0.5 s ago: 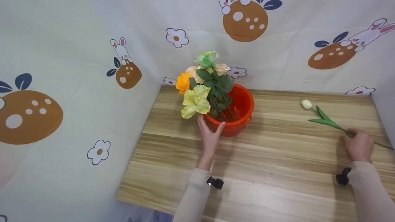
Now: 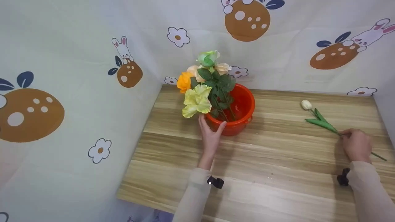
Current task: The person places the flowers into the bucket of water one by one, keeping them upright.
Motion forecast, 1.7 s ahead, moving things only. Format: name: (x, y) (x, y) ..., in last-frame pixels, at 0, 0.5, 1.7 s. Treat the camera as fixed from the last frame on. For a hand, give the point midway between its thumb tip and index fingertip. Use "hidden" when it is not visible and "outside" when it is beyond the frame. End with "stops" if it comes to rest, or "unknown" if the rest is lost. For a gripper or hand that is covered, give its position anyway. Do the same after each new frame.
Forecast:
white tulip with green stem: (331, 127) (327, 121) (294, 90)
right hand: (340, 137) (336, 131) (302, 103)

